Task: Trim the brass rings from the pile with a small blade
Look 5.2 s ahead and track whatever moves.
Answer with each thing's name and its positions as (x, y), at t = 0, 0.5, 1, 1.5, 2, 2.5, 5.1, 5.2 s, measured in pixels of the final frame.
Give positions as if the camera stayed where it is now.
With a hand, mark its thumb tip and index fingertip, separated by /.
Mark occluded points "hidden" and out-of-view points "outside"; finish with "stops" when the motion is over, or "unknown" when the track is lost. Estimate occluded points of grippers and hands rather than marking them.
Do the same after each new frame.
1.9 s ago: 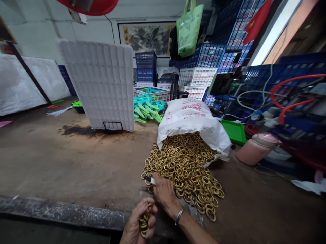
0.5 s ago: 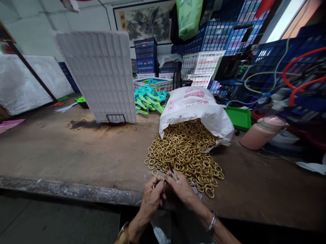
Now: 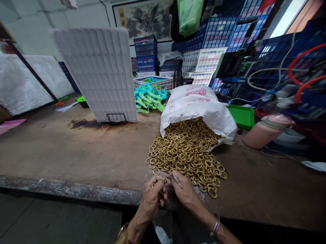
small blade with white handle: (176, 179) (167, 183) (155, 172) (159, 172) (181, 174) (181, 179) (177, 173) (183, 176)
bunch of brass rings: (160, 197) (153, 199) (146, 201) (147, 195) (157, 190) (161, 190) hidden hidden
left hand: (164, 179)/(164, 184) (163, 180)/(164, 188) (150, 183)/(151, 188) (150, 181)/(152, 180) (168, 187)/(168, 181) (175, 186)/(175, 192) (189, 227)/(191, 229) (180, 211)/(182, 211)
right hand: (171, 177)/(168, 182) (175, 187)/(168, 183) (159, 174)/(159, 171) (164, 177)/(160, 174) (172, 179)/(173, 180) (173, 178)/(177, 190) (177, 175)/(174, 175) (177, 176)/(177, 178)

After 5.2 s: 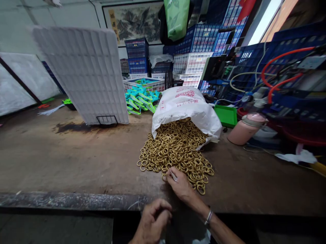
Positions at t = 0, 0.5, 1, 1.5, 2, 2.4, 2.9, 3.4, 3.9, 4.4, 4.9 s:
small blade with white handle: (173, 176) (175, 180) (174, 182) (167, 192) (169, 183) (167, 168) (169, 167) (176, 179) (175, 184) (173, 190) (182, 185)
brass ring: (165, 178) (166, 191) (166, 190) (162, 189) (164, 192) (155, 196) (151, 201) hidden hidden hidden hidden
brass ring: hidden hidden hidden hidden hidden hidden hidden (165, 182) (167, 187) (169, 187) (175, 198)
left hand: (170, 211)/(173, 211) (163, 193)/(170, 191) (167, 192)/(168, 198) (163, 189)/(163, 194) (162, 194)/(167, 201) (156, 192)/(158, 188) (154, 186)/(156, 189) (164, 182)/(164, 185) (169, 187)/(167, 195) (171, 186)/(168, 191) (173, 196)/(172, 206)
right hand: (168, 176)/(168, 178) (167, 187)/(167, 188) (167, 182)/(168, 191) (173, 198)/(165, 195) (174, 187)/(170, 187) (172, 170)/(170, 166) (172, 169)/(169, 170) (167, 179)/(169, 189) (169, 182)/(171, 190) (179, 195)/(173, 195) (189, 190)/(183, 187)

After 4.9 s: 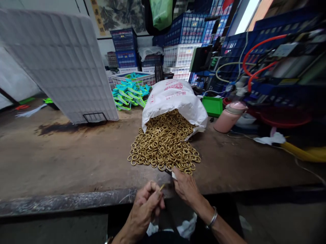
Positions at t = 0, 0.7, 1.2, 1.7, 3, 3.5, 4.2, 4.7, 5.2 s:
small blade with white handle: (172, 174) (190, 176) (165, 180) (166, 178) (159, 183) (164, 179) (185, 175) (170, 172) (168, 172)
brass ring: hidden hidden (158, 181) (157, 183) (153, 182) (155, 189) hidden hidden hidden
left hand: (160, 185)/(160, 194) (156, 181)/(157, 187) (157, 178)/(155, 187) (154, 178)/(157, 189) (154, 180)/(154, 188) (154, 191)/(154, 200) (153, 184)/(154, 188) (162, 186)/(165, 182) (159, 180)/(160, 186)
right hand: (177, 179)/(172, 176) (190, 178)/(187, 177) (162, 181)/(161, 183) (160, 176)/(161, 183) (167, 190)/(159, 187) (173, 185)/(166, 183) (189, 179)/(185, 177) (164, 176)/(162, 176) (159, 175)/(161, 182)

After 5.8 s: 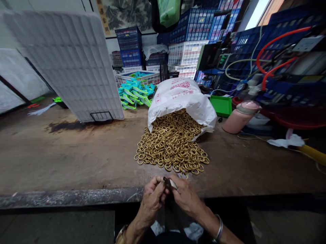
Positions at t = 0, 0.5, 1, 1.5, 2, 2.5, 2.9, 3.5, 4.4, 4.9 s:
small blade with white handle: (170, 183) (172, 179) (185, 176) (180, 177) (175, 180) (171, 178) (167, 184) (188, 175) (197, 174) (177, 181)
bunch of brass rings: hidden hidden (157, 196) (161, 196) hidden hidden hidden hidden (160, 198) (154, 187)
brass ring: hidden hidden hidden (175, 180) (165, 182) (163, 181) (162, 182) (165, 183) hidden hidden
right hand: (174, 185)/(169, 187) (182, 185)/(175, 182) (186, 178)/(186, 175) (182, 179)/(177, 177) (167, 178)/(167, 184) (164, 178)/(165, 183) (172, 189)/(166, 189) (193, 179)/(188, 176) (197, 176)/(195, 175) (169, 177)/(169, 181)

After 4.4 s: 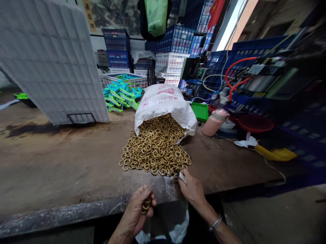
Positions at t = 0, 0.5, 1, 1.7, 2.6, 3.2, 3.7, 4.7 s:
small blade with white handle: (181, 176) (163, 185) (162, 182) (159, 190) (177, 176) (178, 175) (181, 178) (171, 174)
bunch of brass rings: (146, 205) (140, 194) hidden hidden (146, 206) (147, 203) (152, 204) hidden
left hand: (151, 188)/(152, 194) (153, 184)/(153, 191) (153, 185)/(153, 195) (154, 185)/(153, 194) (149, 186)/(152, 190) (152, 185)/(151, 192) (158, 186)/(156, 192) (165, 188)/(167, 190)
right hand: (181, 177)/(179, 177) (155, 182)/(155, 185) (156, 180)/(157, 187) (163, 194)/(157, 194) (182, 179)/(179, 175) (183, 177)/(180, 176) (184, 180)/(181, 175) (163, 178)/(163, 183)

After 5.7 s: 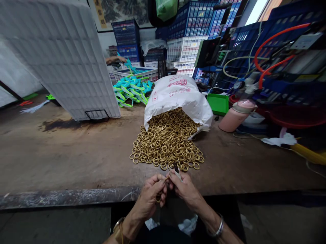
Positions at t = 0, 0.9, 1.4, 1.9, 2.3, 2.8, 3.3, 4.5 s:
small blade with white handle: (177, 172) (172, 180) (197, 162) (201, 166) (179, 170) (172, 175) (172, 178) (168, 186)
bunch of brass rings: (158, 197) (157, 192) (159, 200) (159, 196) (155, 187) (153, 193) hidden hidden
brass ring: (167, 178) (168, 185) hidden hidden hidden hidden hidden hidden
brass ring: hidden hidden hidden (197, 169) (172, 184) (167, 186) (164, 181) (163, 184)
left hand: (165, 179)/(166, 185) (169, 187)/(167, 195) (164, 182)/(165, 189) (162, 182)/(164, 184) (166, 181)/(167, 177) (163, 187)/(167, 185) (164, 185)/(165, 188) (166, 184)/(164, 191)
right hand: (168, 173)/(170, 183) (180, 186)/(173, 184) (197, 165)/(198, 163) (197, 165)/(196, 165) (170, 177)/(170, 176) (165, 180)/(165, 181) (166, 178)/(168, 185) (173, 191)/(167, 190)

